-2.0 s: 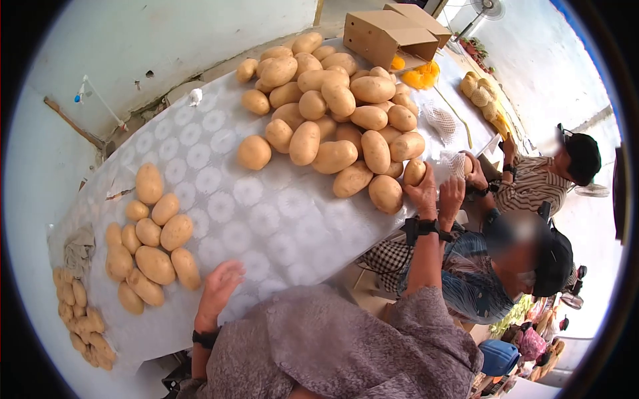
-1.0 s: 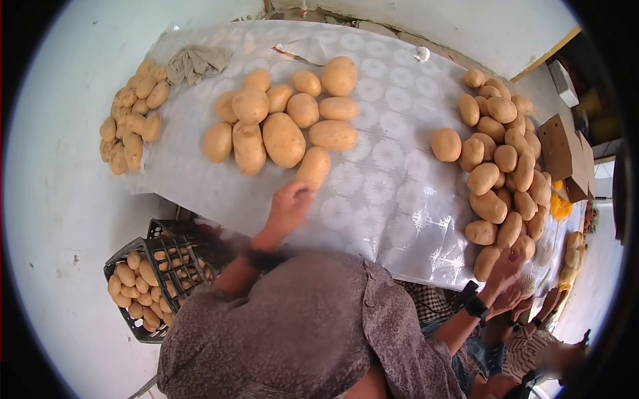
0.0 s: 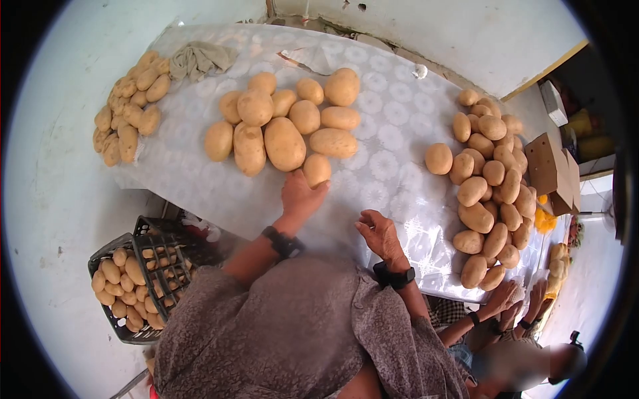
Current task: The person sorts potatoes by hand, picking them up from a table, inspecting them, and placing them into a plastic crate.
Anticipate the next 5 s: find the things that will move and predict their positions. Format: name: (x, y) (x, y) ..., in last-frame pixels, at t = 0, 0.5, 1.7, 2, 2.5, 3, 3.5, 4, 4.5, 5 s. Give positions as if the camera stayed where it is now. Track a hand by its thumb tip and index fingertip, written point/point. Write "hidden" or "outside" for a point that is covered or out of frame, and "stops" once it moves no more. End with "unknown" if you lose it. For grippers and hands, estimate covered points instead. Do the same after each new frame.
long oval potato: (316, 170) (359, 194) (410, 223) (432, 240) (496, 266) (525, 236) (526, 229) (521, 215) hidden hidden
left hand: (325, 183)/(305, 174) (365, 214)/(351, 185) (363, 235)/(371, 210) (376, 249)/(385, 230) (389, 252)/(394, 238) (356, 244)/(358, 232) (329, 251)/(327, 242) (268, 256)/(264, 248) (195, 276)/(185, 269) (153, 298)/(138, 296)
right hand: (357, 225)/(363, 213) (365, 225)/(369, 192) (397, 237)/(421, 208) (450, 246)/(434, 224) (500, 270)/(503, 256) (520, 237)/(529, 232) (520, 227)/(531, 235) (512, 216)/(527, 220) (319, 218)/(321, 202) (272, 237)/(268, 223)

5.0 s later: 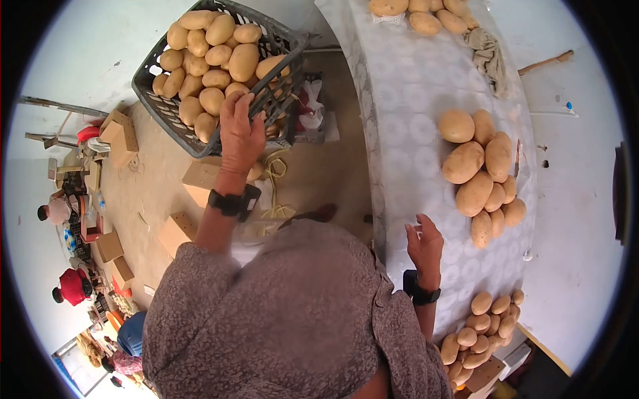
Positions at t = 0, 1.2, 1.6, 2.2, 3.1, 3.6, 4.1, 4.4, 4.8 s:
oval potato: (220, 29) (220, 29) (220, 29) (220, 29) (222, 24) (222, 26) (263, 24) (295, 25) (359, 36)
left hand: (257, 115)/(251, 93) (164, 100)/(157, 85) (143, 52)/(141, 47) (213, 34)/(209, 22) (223, 31)/(222, 13) (228, 34)/(217, 16) (261, 26)/(261, 16) (288, 30)/(292, 12) (347, 43)/(357, 20)
right hand: (410, 226)/(420, 216) (365, 168)/(368, 151) (268, 61)/(271, 43) (240, 66)/(243, 54) (254, 61)/(258, 54) (259, 56)/(265, 49) (262, 36)/(265, 28) (290, 32)/(295, 25) (350, 40)/(351, 32)

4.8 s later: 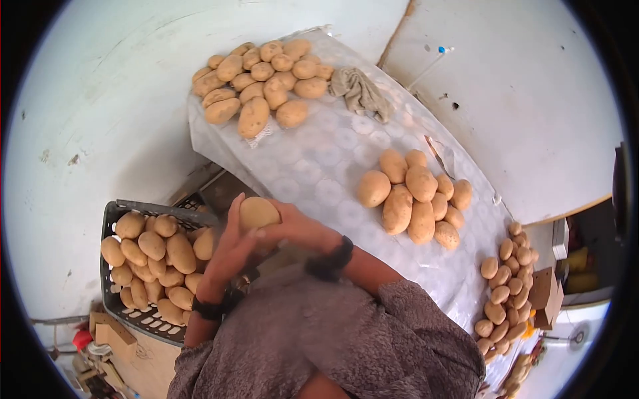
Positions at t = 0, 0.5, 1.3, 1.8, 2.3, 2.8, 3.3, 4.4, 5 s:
oval potato: (259, 214) (324, 217) (326, 230) (356, 240) (401, 251) (430, 253) (435, 251) hidden hidden
left hand: (255, 231)/(246, 196) (314, 231)/(315, 196) (319, 239)/(322, 213) (347, 246)/(358, 218) (387, 257)/(391, 239) (376, 254)/(377, 246) (353, 247)/(352, 239) (105, 290)/(101, 274) (125, 257)/(114, 247)
right hand: (258, 235)/(249, 210) (324, 232)/(319, 209) (332, 254)/(324, 212) (356, 267)/(352, 223) (393, 266)/(414, 238) (422, 260)/(444, 246) (439, 248)/(454, 239) (195, 257)/(185, 239) (173, 275)/(164, 258)

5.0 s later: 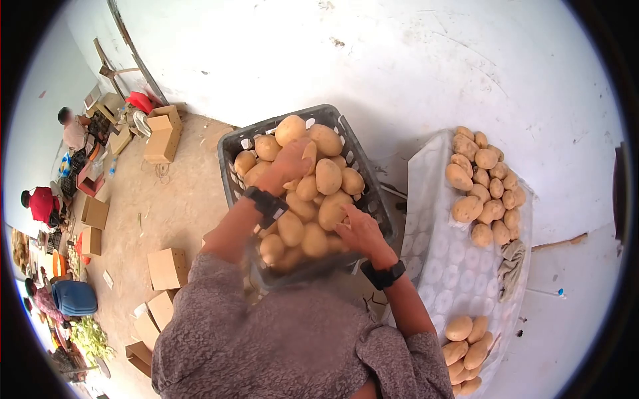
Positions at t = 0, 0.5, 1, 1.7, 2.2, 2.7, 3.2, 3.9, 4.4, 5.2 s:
slim oval potato: (309, 157) (307, 148) (309, 146) (390, 238) (411, 284) (424, 336) (428, 375) (424, 374) (424, 375) hidden
left hand: (312, 158)/(311, 137) (317, 159)/(304, 142) (317, 151)/(306, 137) (385, 246)/(397, 219) (406, 287)/(424, 270) (419, 339)/(438, 327) (411, 359)/(418, 354) (415, 343)/(417, 336) (416, 331)/(418, 323) (364, 234)/(369, 224)
right hand: (335, 226)/(343, 206) (328, 238)/(332, 225) (330, 240)/(336, 223) (381, 256)/(395, 222) (402, 299)/(415, 276) (414, 343)/(432, 334) (418, 375)/(437, 380) (414, 375)/(437, 379) (427, 375)/(446, 377) (412, 272)/(426, 259)

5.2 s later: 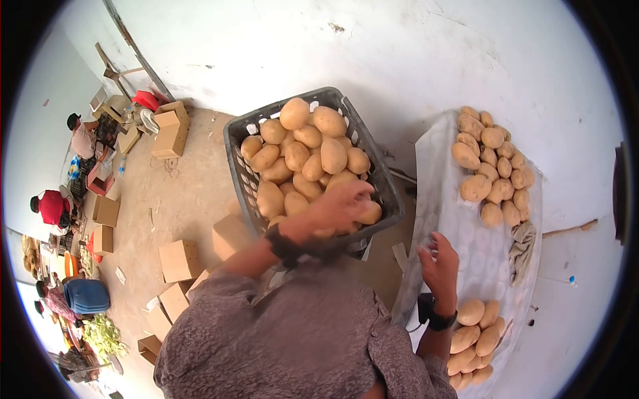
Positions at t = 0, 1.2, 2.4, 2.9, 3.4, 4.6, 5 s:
plump oval potato: (295, 114) (302, 111) (423, 227) (455, 279) (467, 343) (459, 394) (455, 395)
left hand: (369, 207)/(374, 198) (307, 124)/(288, 104) (418, 240)/(422, 217) (437, 296)/(453, 272) (444, 335)/(462, 323) (427, 306)/(430, 304) (424, 296)/(427, 289)
right hand: (420, 248)/(434, 235) (341, 208)/(346, 196) (420, 240)/(430, 220) (448, 283)/(468, 275) (466, 343)/(477, 339) (462, 391)/outside (457, 395)/(462, 394)

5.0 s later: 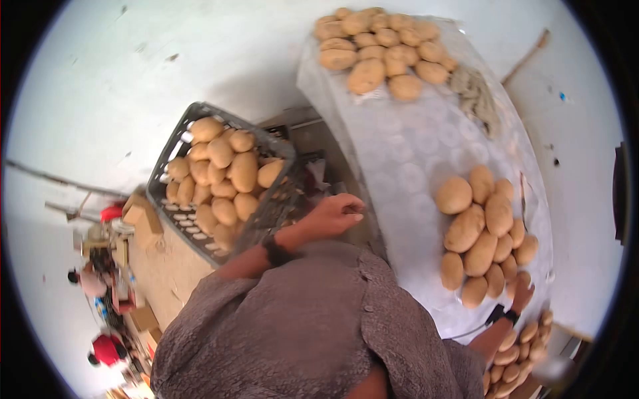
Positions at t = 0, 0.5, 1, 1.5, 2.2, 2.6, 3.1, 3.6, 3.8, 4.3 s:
oval potato: (220, 152) (220, 152) (220, 152) (220, 152) (221, 147) (245, 175) (333, 202) (417, 264) (438, 289) (457, 298)
left hand: (358, 215)/(361, 206) (271, 178)/(274, 167) (219, 180)/(216, 173) (222, 150)/(204, 145) (229, 152)/(204, 138) (238, 168)/(239, 152) (329, 204)/(336, 185) (405, 267)/(423, 253) (417, 295)/(434, 281) (419, 299)/(426, 291)
right hand: (521, 282)/(525, 278) (521, 214)/(536, 215) (314, 175)/(317, 152) (249, 193)/(254, 175) (248, 196)/(252, 178) (243, 207)/(254, 158) (315, 231)/(352, 187) (394, 272)/(430, 258) (420, 290)/(453, 285) (443, 295)/(471, 300)

